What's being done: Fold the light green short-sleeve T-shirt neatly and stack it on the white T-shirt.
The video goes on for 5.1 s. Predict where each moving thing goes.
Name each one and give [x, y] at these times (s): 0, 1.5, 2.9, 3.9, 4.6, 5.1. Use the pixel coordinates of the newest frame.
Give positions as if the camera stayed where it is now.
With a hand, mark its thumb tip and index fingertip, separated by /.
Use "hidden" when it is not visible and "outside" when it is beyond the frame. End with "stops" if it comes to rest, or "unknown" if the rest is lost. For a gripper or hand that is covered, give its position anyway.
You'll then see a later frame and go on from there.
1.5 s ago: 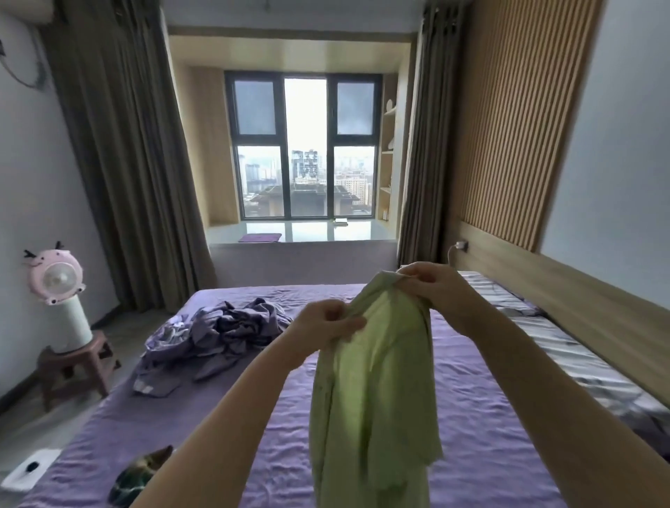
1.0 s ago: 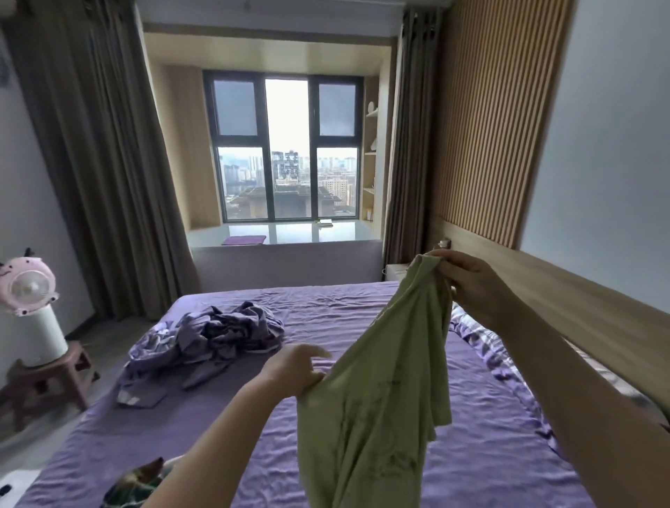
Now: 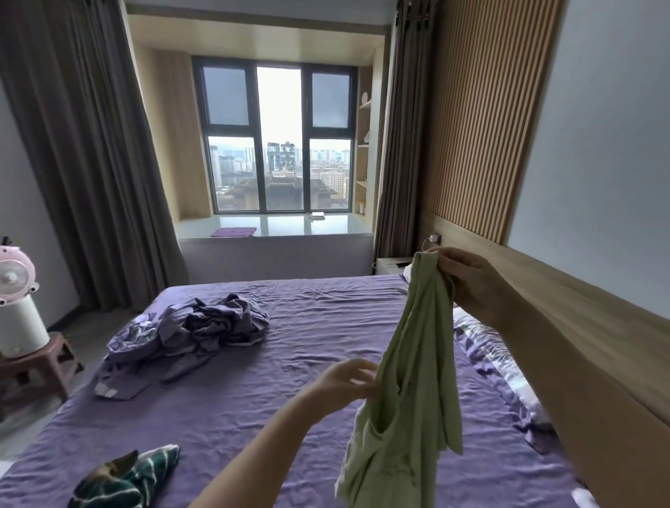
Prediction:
light green T-shirt: [406, 414] [368, 438] outside outside outside outside
left hand: [378, 392]/[380, 378] [299, 345]/[281, 336] [149, 296]/[169, 291] [292, 445]/[288, 451] [292, 429]/[292, 422] [359, 485]/[358, 461]
right hand: [433, 258]/[420, 255] [441, 283]/[440, 283] [545, 310]/[524, 296] [395, 432]/[402, 442] [374, 447]/[373, 430] [375, 487]/[376, 464]

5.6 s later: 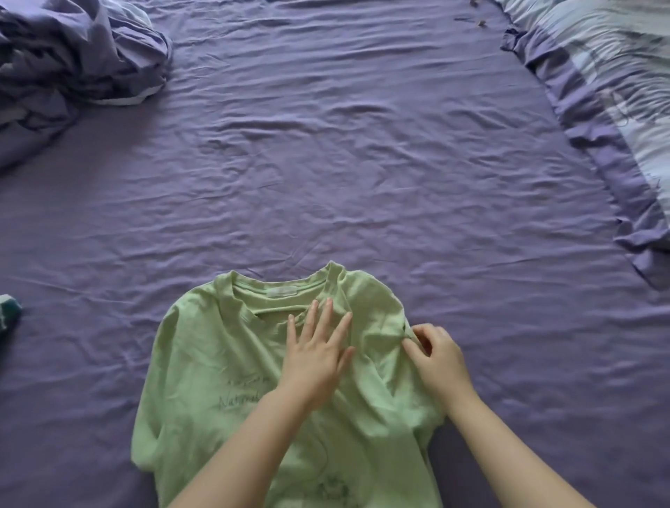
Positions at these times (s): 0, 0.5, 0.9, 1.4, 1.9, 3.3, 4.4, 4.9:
light green T-shirt: [309, 450] [337, 421] [328, 401] [312, 411] [314, 420] [281, 425] [248, 405] [217, 414]
left hand: [352, 343]/[347, 306] [387, 292]/[376, 267] [323, 243]/[334, 238] [420, 325]/[412, 287] [437, 357]/[422, 310] [145, 358]/[130, 371] [70, 388]/[65, 389] outside
right hand: [404, 342]/[405, 339] [471, 303]/[466, 288] [465, 301]/[481, 303] [468, 304]/[486, 285] [503, 308]/[494, 295] [214, 288]/[199, 263] [147, 309]/[149, 301] [123, 324]/[117, 303]

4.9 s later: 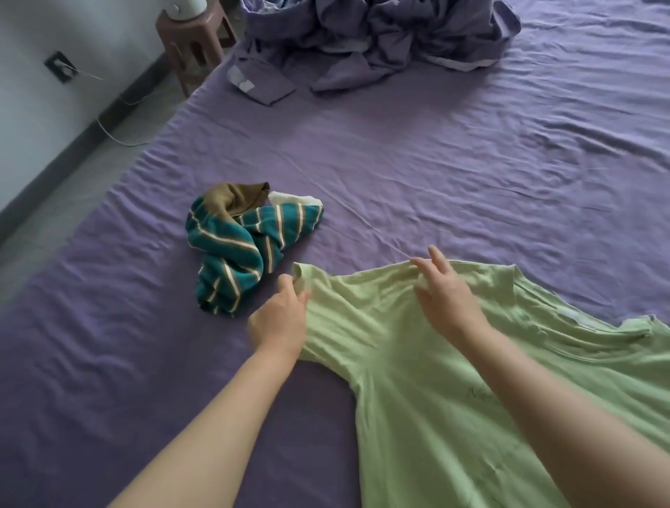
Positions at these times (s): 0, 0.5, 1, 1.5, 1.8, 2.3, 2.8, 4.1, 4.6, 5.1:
light green T-shirt: [518, 445] [537, 466] outside outside outside outside outside outside outside outside
left hand: [305, 286]/[288, 281] [437, 367]/[428, 319] [433, 461]/[425, 401] outside outside outside outside outside outside outside
right hand: [418, 283]/[414, 258] [481, 359]/[490, 315] outside/[468, 472] outside outside outside outside outside outside outside

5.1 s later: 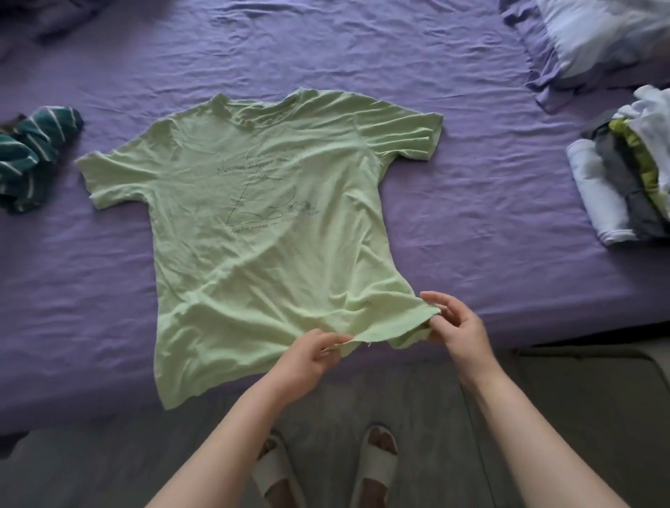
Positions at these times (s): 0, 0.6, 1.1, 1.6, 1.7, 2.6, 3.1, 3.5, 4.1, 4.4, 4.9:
light green T-shirt: [272, 225] [288, 229] [292, 230] [280, 213] [277, 206] [274, 176] [292, 152] [290, 150] [272, 150] [272, 171] [268, 188]
left hand: [338, 351]/[352, 339] [366, 369]/[364, 365] [396, 296]/[404, 280] [371, 214]/[390, 204] [377, 196]/[388, 187] [365, 153]/[367, 128] [345, 86]/[349, 87] [379, 120]/[365, 98] [343, 106]/[347, 120] [316, 117]/[294, 106] [231, 179]/[224, 160]
right hand: [426, 315]/[420, 297] [471, 341]/[462, 339] [452, 335]/[452, 323] [405, 266]/[413, 265] [399, 258]/[404, 253] [404, 130]/[441, 148] [427, 125]/[428, 118] [413, 120]/[430, 123] [366, 122]/[365, 106] [340, 152]/[349, 128] [282, 152]/[293, 132]

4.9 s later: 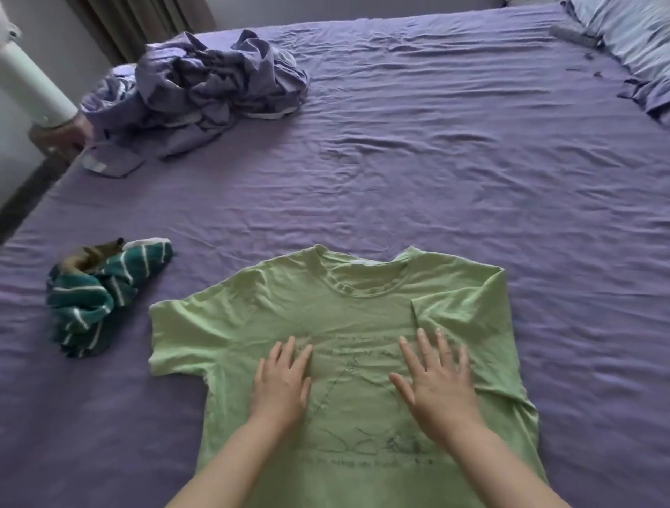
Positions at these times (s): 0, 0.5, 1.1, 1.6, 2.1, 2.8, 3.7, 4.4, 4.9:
light green T-shirt: [361, 419] [325, 409] [304, 402] [347, 416] [366, 424] [369, 478] [362, 499] [364, 439] [374, 415]
left hand: [312, 370]/[308, 336] [184, 332]/[185, 302] [175, 316]/[164, 319] [279, 310]/[275, 301] [294, 363]/[282, 327] outside outside [296, 477]/[289, 470] outside/[289, 478]
right hand: [390, 369]/[406, 329] [248, 359]/[252, 320] [224, 344]/[242, 306] [305, 352]/[316, 320] [313, 393]/[324, 350] outside outside [414, 500]/[422, 490] [394, 463]/[393, 408]

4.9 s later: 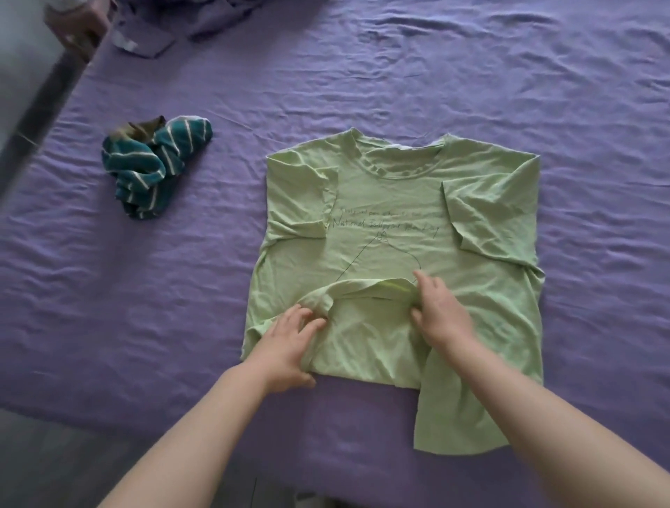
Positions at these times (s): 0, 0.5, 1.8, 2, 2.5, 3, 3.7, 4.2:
light green T-shirt: [398, 272] [395, 273] [379, 218] [384, 220] [387, 225] [399, 209] [394, 226] [402, 214]
left hand: [315, 377]/[324, 314] [278, 232]/[280, 235] [264, 130]/[263, 136] [288, 155]/[289, 141] [397, 235]/[392, 235] [448, 216]/[445, 223] [446, 171]/[457, 148] [450, 134]/[445, 135]
right hand: [412, 307]/[415, 268] [420, 280]/[421, 268] [400, 138]/[402, 138] [400, 172]/[403, 158] [433, 253]/[429, 247] [445, 264]/[445, 228] [556, 163]/[550, 167] [559, 151]/[559, 150]

